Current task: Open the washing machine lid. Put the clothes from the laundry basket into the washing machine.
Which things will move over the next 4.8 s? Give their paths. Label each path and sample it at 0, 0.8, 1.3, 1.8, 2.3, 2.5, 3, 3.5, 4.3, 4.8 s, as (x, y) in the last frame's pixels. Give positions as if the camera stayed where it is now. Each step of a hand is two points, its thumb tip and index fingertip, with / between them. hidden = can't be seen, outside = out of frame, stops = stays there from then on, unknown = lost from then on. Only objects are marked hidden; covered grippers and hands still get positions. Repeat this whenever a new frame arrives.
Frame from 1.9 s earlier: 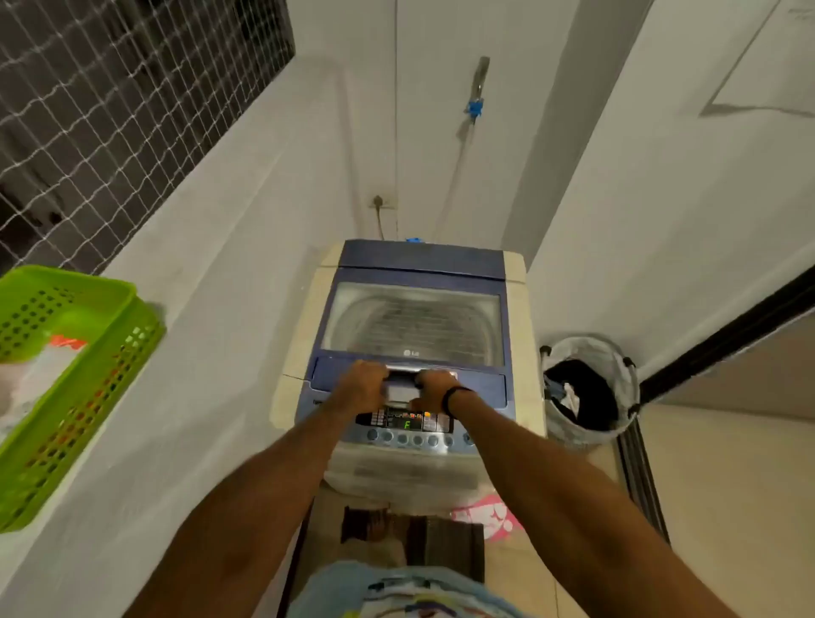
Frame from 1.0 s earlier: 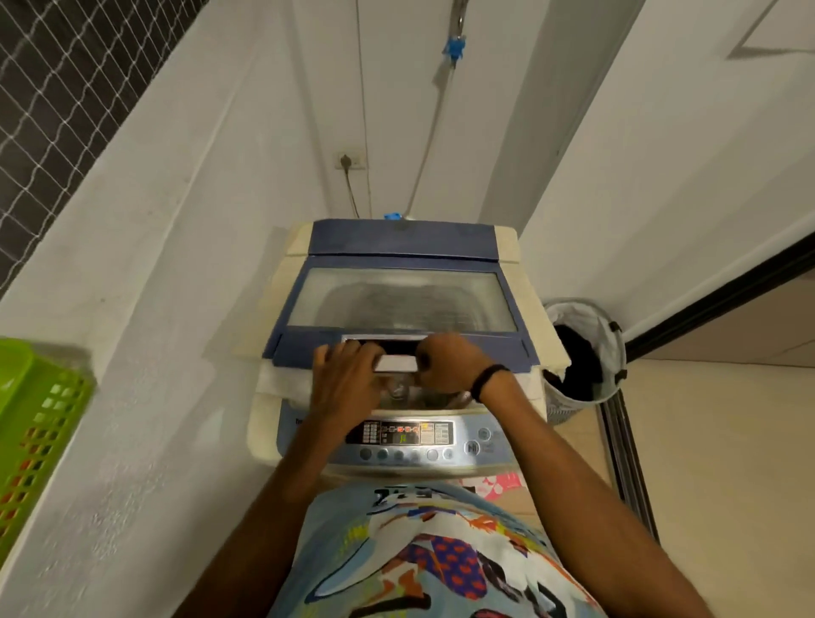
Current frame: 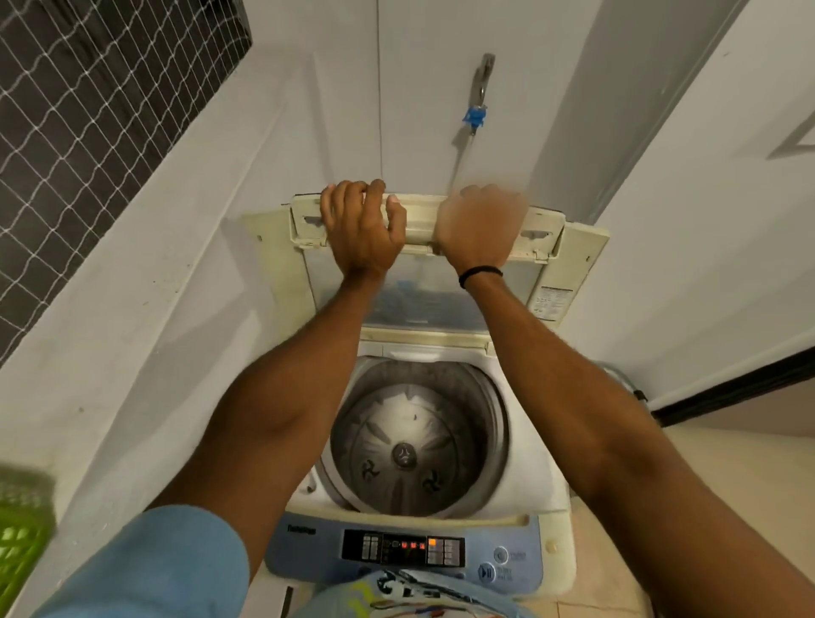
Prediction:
washing machine lid: (418, 274) (419, 276) (418, 272) (420, 269) (394, 268) stops
black garment: (601, 424) (601, 424) (601, 424) (601, 424) (601, 424) (601, 424) (601, 424) (601, 424) (601, 424) (694, 410)
left hand: (384, 196)/(376, 190) (382, 193)/(366, 164) (391, 238)/(354, 203) (377, 292)/(346, 242) (522, 463)/(524, 439) (586, 522)/(595, 501) (652, 535)/(659, 523) (616, 453)/(615, 449) (601, 451)/(596, 446) (722, 450)/(653, 404)
right hand: (458, 195)/(463, 212) (460, 195)/(485, 169) (442, 285)/(476, 240) (485, 324)/(498, 284) (621, 463)/(616, 450) (675, 521)/(663, 510) (712, 548)/(703, 549) (654, 465)/(651, 472) (625, 426)/(639, 435) (776, 383)/(794, 392)

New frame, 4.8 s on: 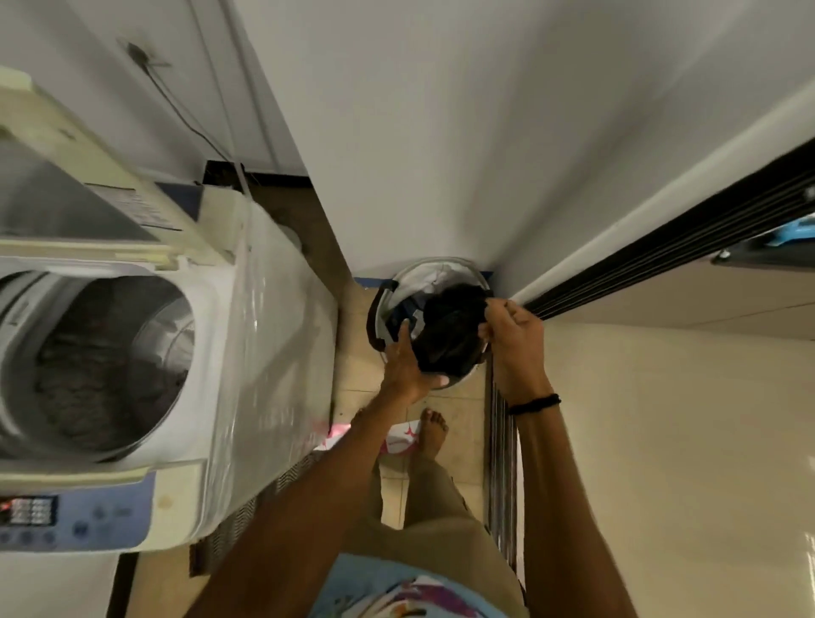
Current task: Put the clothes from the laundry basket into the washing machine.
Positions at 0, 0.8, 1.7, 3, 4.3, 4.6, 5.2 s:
black garment: (451, 329) (396, 224) (4, 205) (153, 376) stops
white cloth: (416, 321) (416, 321) (416, 321) (416, 321) (425, 297) (411, 273) (168, 287)
left hand: (458, 378)/(410, 321) (243, 241)/(302, 247) outside (362, 339)/(358, 333) (428, 365)/(376, 309) (359, 302)/(373, 291) outside/(16, 357)
right hand: (483, 307)/(487, 323) (387, 278)/(352, 308) outside (419, 343)/(415, 347) (446, 256)/(432, 246) (385, 231)/(384, 218) outside

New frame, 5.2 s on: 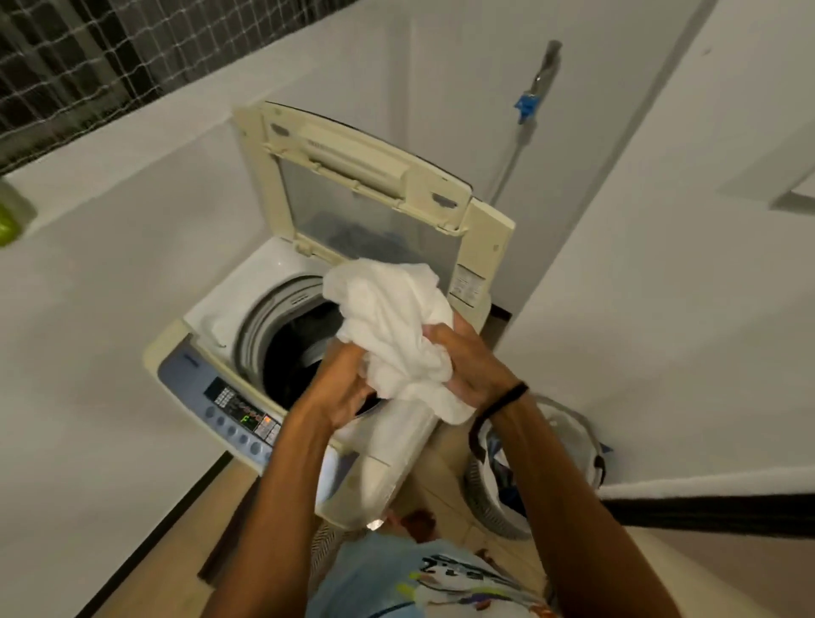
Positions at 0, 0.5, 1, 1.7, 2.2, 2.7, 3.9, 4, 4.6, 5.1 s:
white cloth: (395, 329) (343, 379) (343, 379) (343, 379) (343, 379) (343, 379) hidden hidden hidden hidden
off-white cloth: hidden (527, 449) (527, 449) (526, 449) (581, 436) (514, 388) (348, 383) stops
light blue garment: (516, 437) (516, 437) (516, 437) (516, 437) (516, 437) (516, 437) (516, 437) (516, 437) (519, 443) (530, 452)
left hand: (375, 330)/(392, 338) (394, 396)/(382, 396) (527, 444)/(520, 445) (502, 445)/(505, 441) (575, 488)/(539, 431) (506, 387)/(504, 371) (510, 426)/(510, 430) (523, 439)/(520, 449) (504, 432)/(509, 433) (510, 448)/(513, 444)
right hand: (415, 328)/(411, 303) (423, 387)/(415, 391) (536, 471)/(537, 479) (518, 452)/(523, 459) (637, 427)/(645, 432) (564, 403)/(564, 396) (526, 456)/(527, 466) (537, 479)/(535, 481) (501, 432)/(505, 437) (545, 454)/(544, 460)

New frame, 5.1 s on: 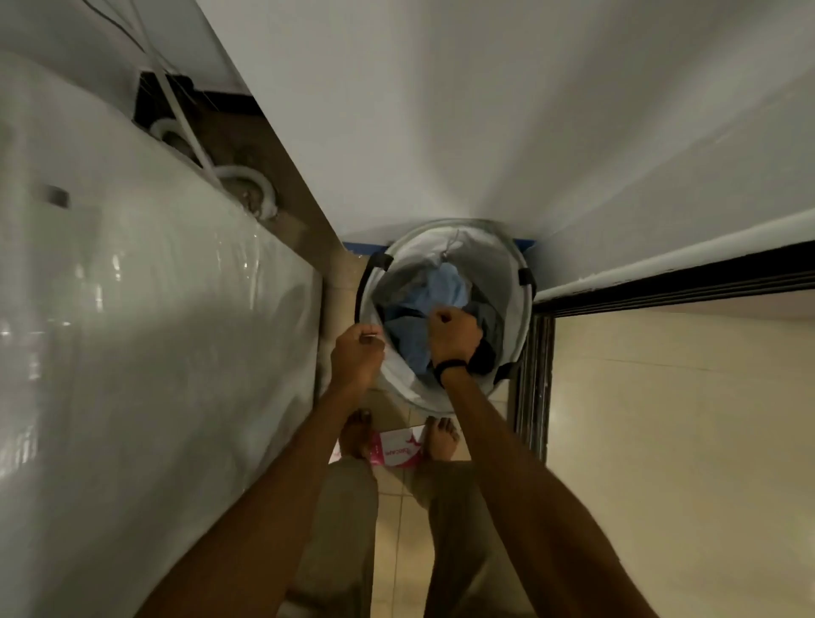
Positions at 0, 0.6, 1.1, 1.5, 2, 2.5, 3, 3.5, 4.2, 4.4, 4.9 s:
light blue garment: (424, 312) (455, 326) (356, 298) (56, 120) outside outside stops
white garment: hidden hidden hidden (423, 305) (423, 305) (423, 305) (423, 305) (423, 305) (420, 301) (431, 296) (340, 326)
left hand: (380, 339)/(383, 330) (400, 435)/(383, 388) (371, 476)/(249, 322) unknown
right hand: (439, 316)/(434, 331) (559, 295)/(527, 311) unknown

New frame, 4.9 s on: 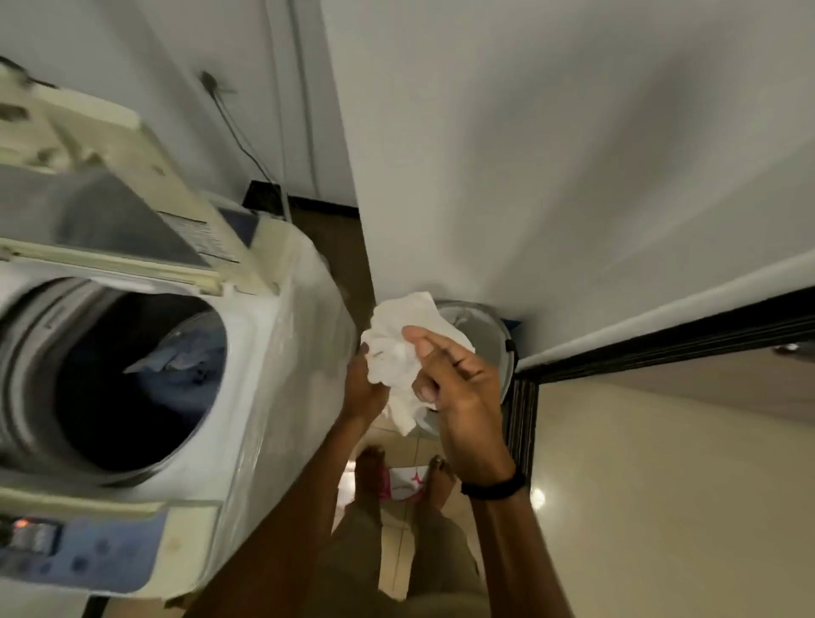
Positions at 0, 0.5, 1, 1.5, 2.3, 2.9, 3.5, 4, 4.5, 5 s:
white garment: (407, 350) (236, 305) (181, 389) (188, 388) (188, 388) (188, 388) (188, 388) (188, 388) (188, 388) hidden
blue, navy and grey clothes bundle: (466, 397) (466, 397) (466, 397) (466, 397) (460, 404) (455, 359) (463, 319) (406, 307) (168, 267) (173, 370)
left hand: (398, 377)/(376, 351) (60, 366)/(45, 324) (83, 445)/(48, 430) (338, 394)/(329, 376) (427, 376)/(426, 372) (441, 387)/(427, 366) (502, 392)/(420, 333) (294, 338)/(309, 328) outside (57, 455)/(43, 447)
right hand: (423, 348)/(407, 336) (161, 370)/(184, 356) (163, 388)/(173, 389) (373, 402)/(372, 418) (456, 388)/(473, 382) (478, 369)/(475, 360) (541, 345)/(512, 312) (361, 347)/(396, 307) outside/(14, 298) (183, 391)/(200, 375)

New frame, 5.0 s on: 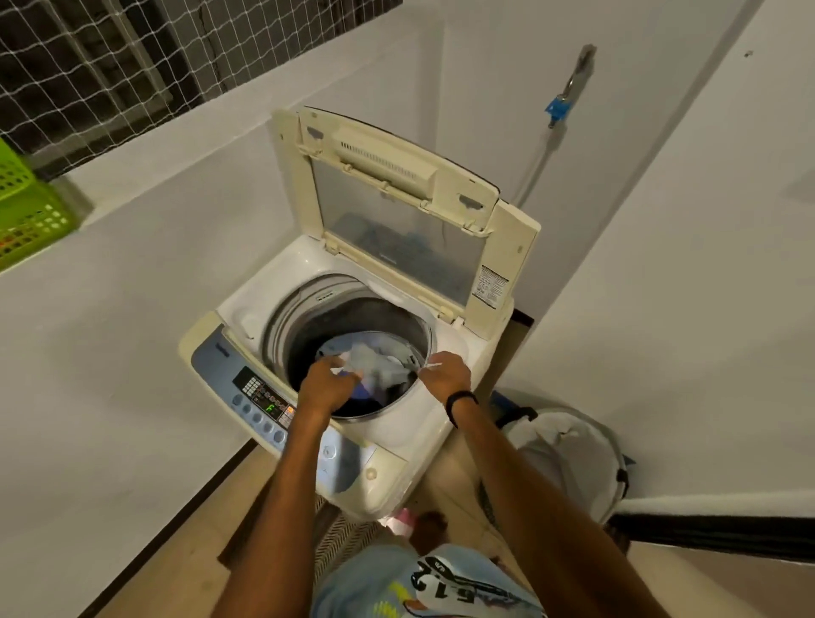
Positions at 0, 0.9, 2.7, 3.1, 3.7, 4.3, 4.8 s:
white towel-like cloth: hidden (576, 464) (592, 469) (502, 430) (321, 351) (299, 298) (321, 347)
left hand: (362, 375)/(344, 368) (541, 466)/(541, 466) (556, 511)/(536, 465) unknown
right hand: (421, 373)/(427, 369) (546, 505)/(543, 508) (608, 471)/(605, 473) unknown

